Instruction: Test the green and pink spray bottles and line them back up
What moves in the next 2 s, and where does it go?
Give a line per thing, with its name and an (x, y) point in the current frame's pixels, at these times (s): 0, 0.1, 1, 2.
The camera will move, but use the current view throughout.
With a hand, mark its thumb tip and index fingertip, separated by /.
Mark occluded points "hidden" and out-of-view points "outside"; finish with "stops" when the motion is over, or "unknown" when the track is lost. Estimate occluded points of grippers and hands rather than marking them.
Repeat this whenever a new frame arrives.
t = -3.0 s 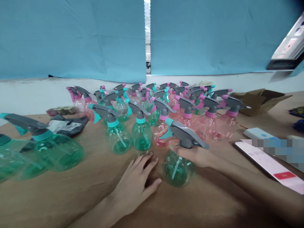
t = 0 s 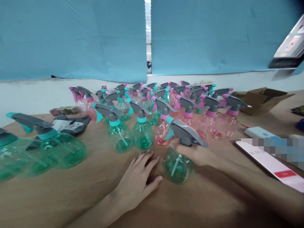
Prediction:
green spray bottle with grey trigger head: hidden hidden (132, 176) (82, 151)
left hand: (160, 177)/(160, 159) (160, 177)/(160, 159) (140, 191)/(132, 161) (88, 157)/(80, 138)

